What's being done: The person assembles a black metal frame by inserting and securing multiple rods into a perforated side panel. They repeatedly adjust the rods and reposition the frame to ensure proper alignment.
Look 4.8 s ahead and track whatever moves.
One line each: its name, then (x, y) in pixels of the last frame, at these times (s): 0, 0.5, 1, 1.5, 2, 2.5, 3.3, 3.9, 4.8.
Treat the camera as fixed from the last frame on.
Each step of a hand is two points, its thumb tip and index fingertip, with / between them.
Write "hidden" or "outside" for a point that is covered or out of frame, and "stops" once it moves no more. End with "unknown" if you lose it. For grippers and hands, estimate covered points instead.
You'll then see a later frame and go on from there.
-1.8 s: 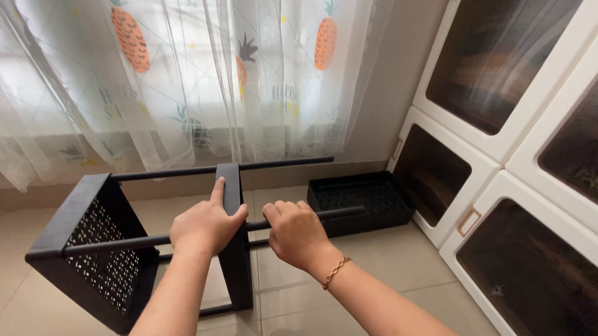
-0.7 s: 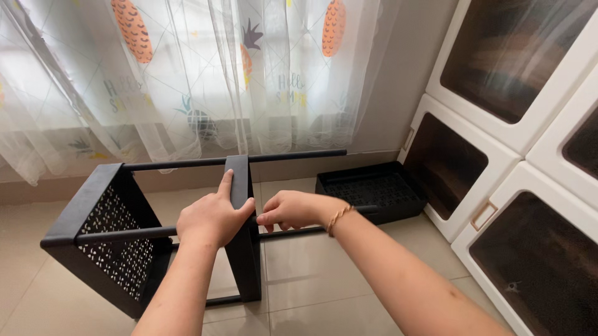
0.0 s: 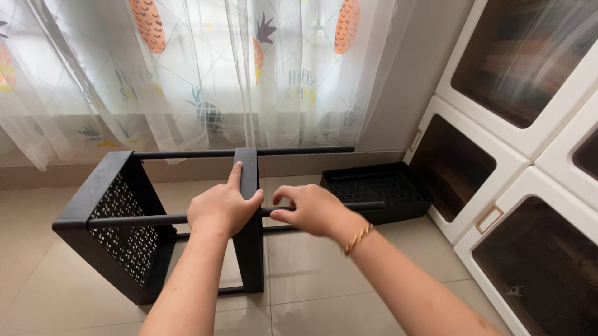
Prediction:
right hand: (274, 215)/(280, 206) (268, 208)/(282, 217) (287, 219)/(288, 217) (286, 216)/(279, 205) (274, 214)/(280, 203) (278, 217)/(285, 208) (276, 226)/(281, 203) (276, 215)/(283, 202) (268, 211)/(280, 218)

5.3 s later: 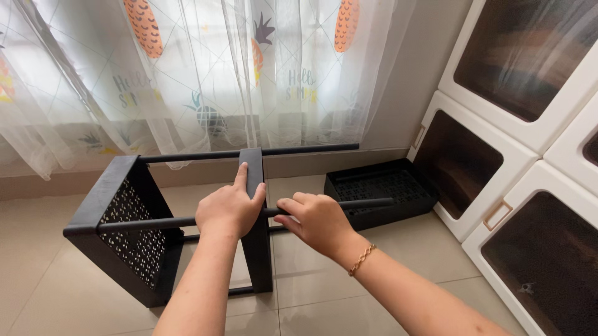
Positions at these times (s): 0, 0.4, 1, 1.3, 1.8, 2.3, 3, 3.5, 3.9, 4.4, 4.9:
right hand: (276, 224)/(281, 208) (275, 216)/(284, 210) (268, 216)/(283, 217) (277, 225)/(279, 208) (274, 216)/(277, 204) (266, 215)/(283, 220) (276, 220)/(283, 209) (279, 213)/(288, 217) (279, 218)/(283, 203) (273, 224)/(292, 214) (276, 212)/(286, 215)

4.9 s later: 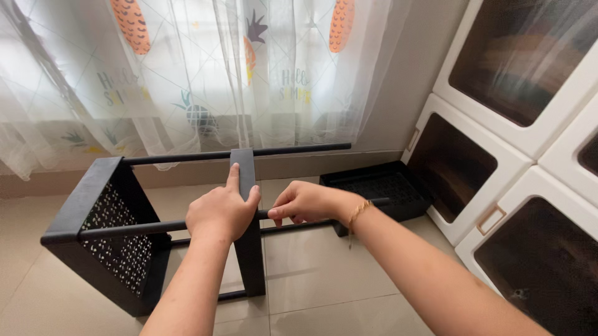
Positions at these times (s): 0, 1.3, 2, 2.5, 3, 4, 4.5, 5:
black metal rack frame with perforated trays: (164, 231) (156, 228) (156, 229) (145, 229) (145, 229) (155, 214) (210, 204) (228, 193)
black metal rod: (324, 207) (323, 212) (322, 211) (363, 210) (367, 199) hidden hidden hidden
black metal rod: (303, 149) (303, 149) (303, 149) (303, 149) (303, 149) (303, 149) (308, 243) (223, 268)
left hand: (253, 192)/(233, 167) (255, 195)/(230, 165) (257, 196)/(232, 167) (322, 197)/(320, 195) (329, 199)/(329, 202) (244, 180)/(231, 151) (212, 202)/(241, 175) (213, 197)/(246, 179)
right hand: (270, 213)/(280, 217) (279, 213)/(279, 218) (291, 211)/(300, 226) (342, 201)/(350, 222) (410, 191)/(407, 189) (345, 169)/(354, 148) (302, 219)/(276, 205) (248, 257)/(221, 245)

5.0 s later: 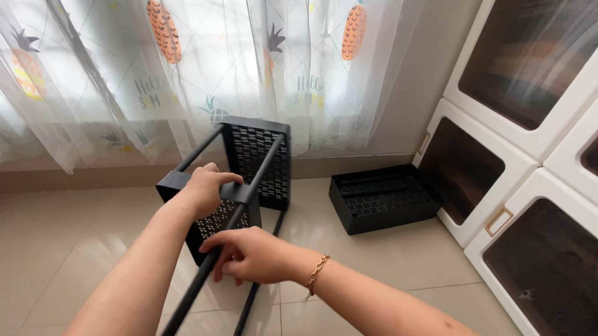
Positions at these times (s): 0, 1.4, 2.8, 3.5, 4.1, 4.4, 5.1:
black metal rack frame with perforated trays: (234, 196) (293, 201) (288, 203) (285, 201) (288, 203) (287, 197) (288, 197)
black metal rod: (204, 271) (155, 224) (155, 230) (155, 227) (158, 227) (156, 221) (154, 224)
left hand: (209, 199)/(242, 182) (214, 215)/(221, 212) (214, 214)/(212, 210) (210, 217)/(209, 212) (219, 219)/(220, 206) (215, 210)/(218, 209) (216, 218)/(218, 214)
right hand: (234, 261)/(208, 247) (263, 218)/(239, 175) (240, 223)/(233, 176) stops

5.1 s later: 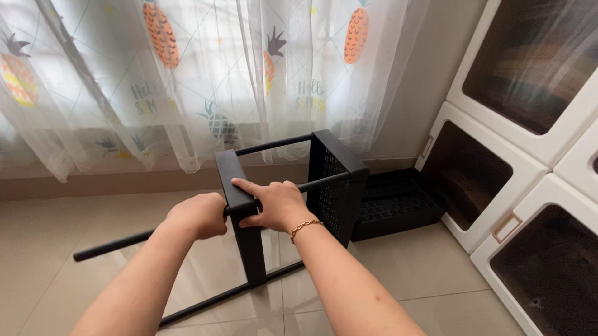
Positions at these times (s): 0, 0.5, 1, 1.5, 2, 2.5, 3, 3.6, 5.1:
left hand: (217, 227)/(220, 223) (219, 224)/(208, 220) (224, 235)/(212, 209) (222, 219)/(210, 209) (229, 220)/(218, 220) (216, 219)/(218, 204) (221, 224)/(214, 209) (228, 223)/(213, 222) (218, 223)/(216, 215)

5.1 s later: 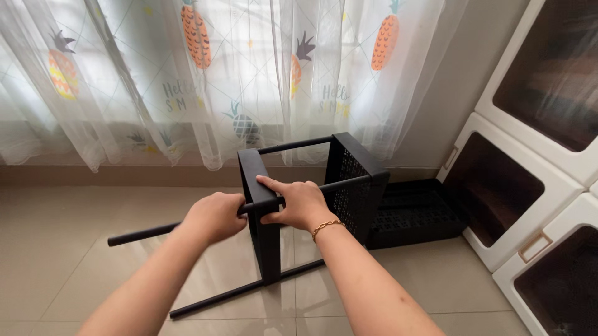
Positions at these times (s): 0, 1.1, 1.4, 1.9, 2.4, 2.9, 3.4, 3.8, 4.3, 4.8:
left hand: (241, 219)/(239, 211) (241, 217)/(224, 222) (249, 222)/(232, 213) (252, 225)/(240, 224) (243, 221)/(221, 227) (244, 229)/(233, 213) (240, 220)/(227, 218) (244, 217)/(227, 222) (242, 228)/(229, 216) (248, 226)/(236, 228)

